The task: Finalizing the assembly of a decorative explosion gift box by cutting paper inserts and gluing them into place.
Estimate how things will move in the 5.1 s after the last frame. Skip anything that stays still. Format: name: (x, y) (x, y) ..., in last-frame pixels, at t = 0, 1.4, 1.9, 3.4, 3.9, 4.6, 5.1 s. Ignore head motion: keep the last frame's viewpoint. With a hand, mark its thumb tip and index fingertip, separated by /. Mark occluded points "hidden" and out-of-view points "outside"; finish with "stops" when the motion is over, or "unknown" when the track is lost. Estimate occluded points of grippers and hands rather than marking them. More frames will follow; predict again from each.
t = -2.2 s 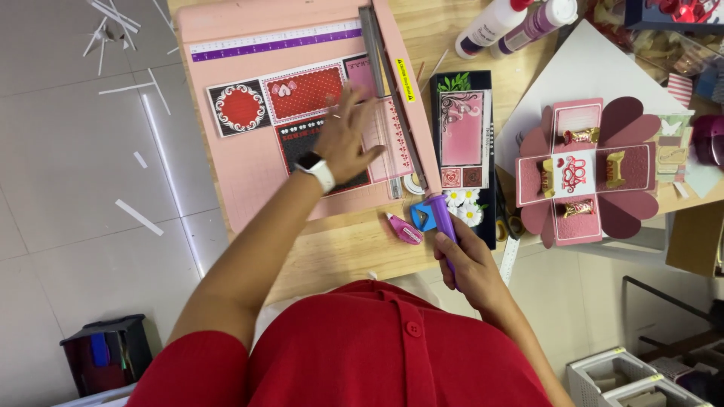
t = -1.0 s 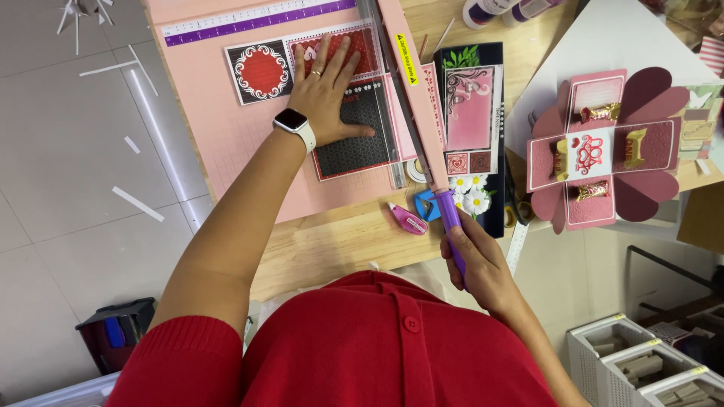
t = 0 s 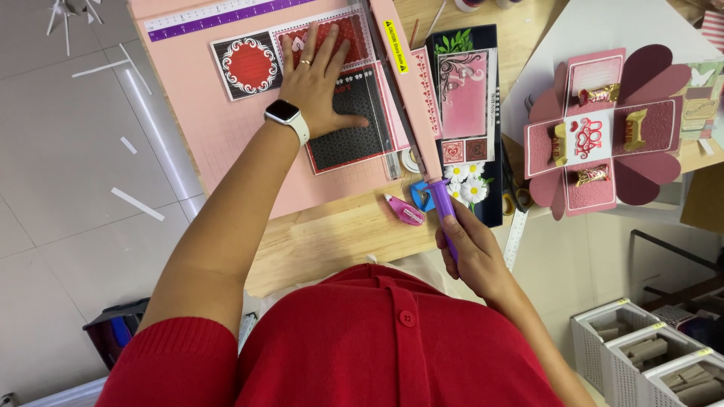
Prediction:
pink trimmer blade arm with purple handle: (422, 130) (393, 138) (396, 129) (406, 119) (409, 118) (427, 135) (479, 145)
black and red printed card: (337, 95) (298, 107) (258, 105) (320, 64) (320, 62) (319, 62) (276, 153)
black paper square with ornate red circle: (249, 66) (254, 33) (341, 89) (419, 94) (419, 95) (404, 92) (404, 92)
pink patterned paper strip: (424, 90) (400, 63) stops
left hand: (372, 124)/(347, 39) (265, 140)/(279, 90) (336, 147)/(316, 120) (374, 130)/(361, 81) (371, 128)/(362, 81) (371, 130)/(357, 82) (314, 228)/(318, 177)
right hand: (447, 214)/(428, 204) (418, 209)/(413, 202) (425, 209)/(419, 202) (430, 213)/(420, 202) (425, 214)/(416, 201) (418, 209)/(411, 194) (480, 169)/(478, 146)

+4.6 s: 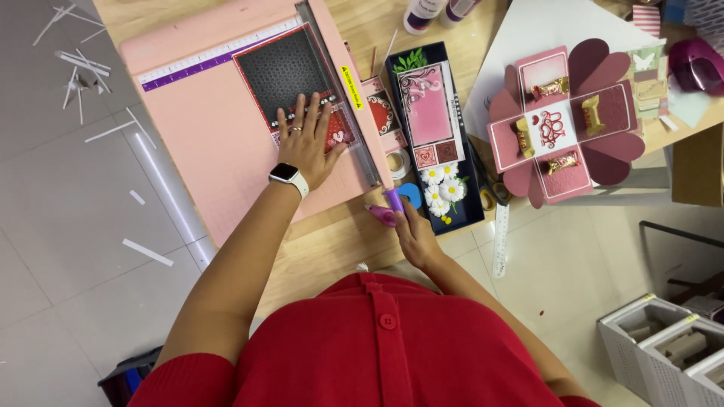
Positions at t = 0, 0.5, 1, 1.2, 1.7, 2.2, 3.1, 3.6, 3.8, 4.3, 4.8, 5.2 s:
pink trimmer blade arm with purple handle: (365, 124) (411, 127) (411, 127) (411, 127) (411, 127) (411, 127) (356, 183) (363, 183) (363, 183) (363, 183) (363, 174) (364, 174)
black and red printed card: (294, 93) (265, 178) (311, 102) (398, 91) (435, 121) (442, 134) stops
pink card with swirl pattern: (429, 111) (429, 111) (422, 102) (430, 95) (574, 103) (347, 135) (264, 217) (270, 212) (272, 189) (277, 173) stops
pink glue tape runner: (382, 215) (382, 215) (382, 215) (382, 215) (382, 215) (382, 215) (382, 215) (395, 228) (389, 206) (385, 145) (383, 127) (383, 127)
blue corner punch: (408, 196) (408, 196) (408, 196) (408, 196) (408, 196) (408, 196) (408, 196) (408, 196) (393, 166) (377, 99) stops
paper piece with two rose squares: (436, 154) (436, 154) (430, 146) (438, 141) (607, 150) (376, 185) (292, 250) (290, 251) (296, 226) (301, 210) (299, 208) (295, 211)
left hand: (345, 144)/(327, 103) (305, 242)/(302, 193) (337, 190)/(346, 150) (410, 175)/(431, 139) (455, 185)/(484, 157) (349, 156)/(318, 132) (274, 244)/(248, 222) (286, 247)/(256, 208) (291, 227)/(258, 186) (296, 212)/(262, 171) (293, 214)/(260, 167) (294, 221)/(260, 169)
right hand: (397, 210)/(391, 198) (453, 168)/(446, 147) (451, 154)/(440, 133) (451, 145)/(439, 130) (619, 156)/(624, 132) (407, 204)/(407, 182) (392, 268)/(397, 268) (405, 219)/(393, 216) (398, 193)/(385, 196) (379, 135)/(377, 139) (376, 259)/(384, 237) (390, 283)/(401, 244)

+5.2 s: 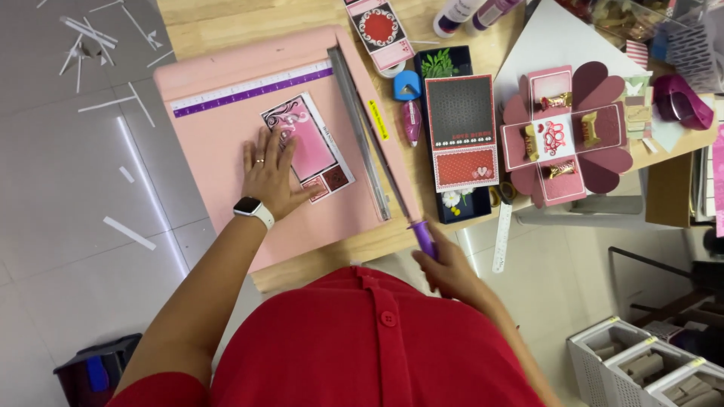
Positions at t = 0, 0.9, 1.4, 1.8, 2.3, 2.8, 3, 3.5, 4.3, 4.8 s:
pink trimmer blade arm with purple handle: (393, 156) (428, 150) (428, 152) stops
pink card with swirl pattern: (307, 145) (332, 123) (335, 109) (343, 109) stops
paper piece with two rose squares: (326, 183) (340, 166) (344, 150) (352, 149) stops
left hand: (325, 193)/(296, 138) (344, 161)/(332, 92) (351, 146)/(337, 78) stops
right hand: (416, 257)/(425, 223) (510, 259)/(485, 270) (505, 261)/(476, 265) (507, 261)/(470, 238) (506, 265)/(469, 242) stops

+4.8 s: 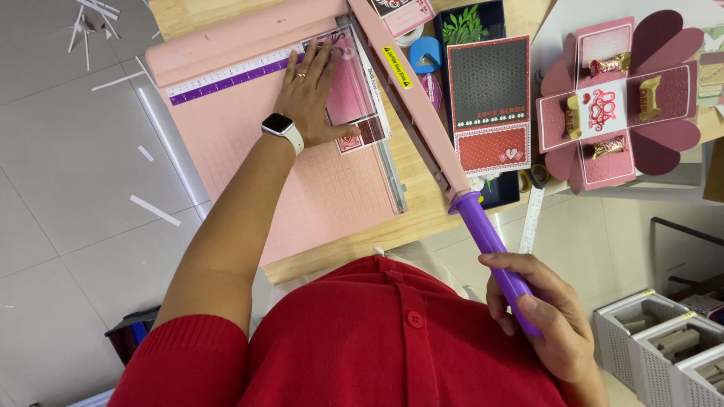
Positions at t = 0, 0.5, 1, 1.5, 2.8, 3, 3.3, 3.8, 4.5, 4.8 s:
pink trimmer blade arm with purple handle: (441, 156) (438, 158) (406, 144) (451, 164) (437, 157) stops
pink card with swirl pattern: (350, 88) (353, 90) (353, 91) (348, 99) (308, 93) (308, 74) stops
paper piece with two rose squares: (361, 135) (362, 135) (363, 136) (377, 134) (259, 104) (256, 87) (263, 89) stops
left hand: (361, 132)/(338, 50) (362, 131)/(348, 46) (364, 130)/(353, 50) (358, 131)/(339, 83) (318, 121)/(352, 79) (325, 93)/(341, 53) (345, 75)/(336, 47) (345, 76)/(336, 48) (342, 75)/(337, 47) (354, 70)/(342, 34)
right hand: (524, 299)/(484, 263) (501, 288)/(472, 243) (426, 248)/(431, 229) (569, 297)/(503, 231) (505, 280)/(480, 231) (501, 280)/(476, 229) (498, 278)/(476, 205) (501, 278)/(478, 204) (514, 285)/(488, 206) (498, 284)/(478, 210)

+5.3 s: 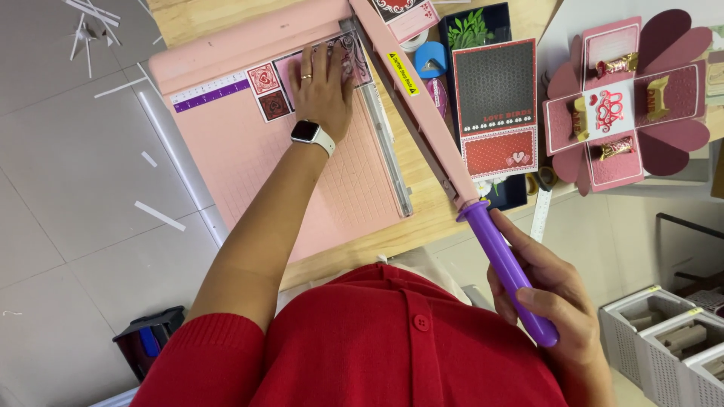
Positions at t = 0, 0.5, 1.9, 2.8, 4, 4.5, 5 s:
pink trimmer blade arm with purple handle: (450, 164) (451, 164) (449, 164) (434, 168) stops
pink card with swirl pattern: (316, 75) (316, 74) (313, 72) (311, 71) (313, 144) (351, 125) (348, 82)
paper piece with two rose squares: (268, 93) (268, 93) (267, 90) (265, 86) (317, 103) (393, 110) (396, 84)
left hand: (351, 77)/(340, 47) (350, 78)/(339, 48) (349, 74)/(337, 43) (357, 68)/(338, 29) (316, 198)/(303, 184) (350, 196)/(333, 150) (341, 119)/(329, 88)
right hand: (524, 294)/(495, 214) (523, 296)/(494, 216) (519, 295)/(492, 215) (483, 286)/(471, 233) (521, 278)/(489, 200) (512, 287)/(487, 210) (510, 289)/(484, 210)

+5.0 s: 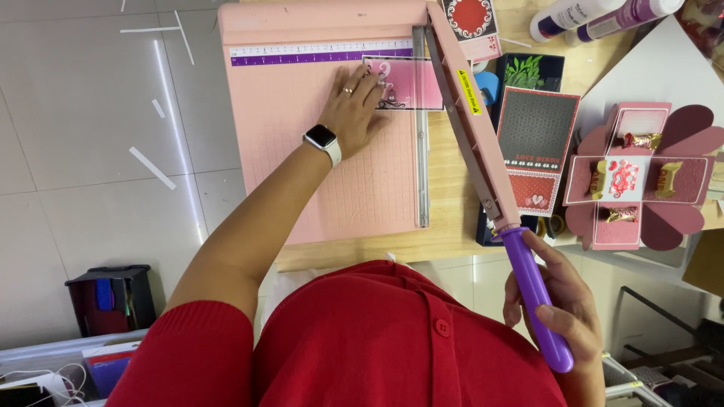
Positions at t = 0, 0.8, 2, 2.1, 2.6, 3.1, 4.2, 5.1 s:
pink trimmer blade arm with purple handle: (496, 181) (493, 189) (490, 186) (486, 186) (444, 150) (439, 151) (421, 117) (414, 123)
pink card with swirl pattern: (407, 84) (406, 71) (404, 66) (404, 64) (407, 63) (403, 66) (405, 26) (278, 85)
paper piece with two rose squares: (454, 97) (469, 60) stops
left hand: (390, 116)/(386, 85) (395, 92)/(390, 64) (378, 94)/(413, 65) (379, 95)/(418, 64) (385, 93)/(417, 57) (401, 105)/(399, 64) (393, 56)/(386, 12) (286, 111)/(250, 85)
right hand: (546, 310)/(527, 233) (536, 318)/(522, 242) (534, 307)/(523, 237) (526, 304)/(522, 230) (443, 260)/(458, 229) (437, 263)/(441, 250) (447, 223)/(450, 217) (633, 227)/(639, 228)

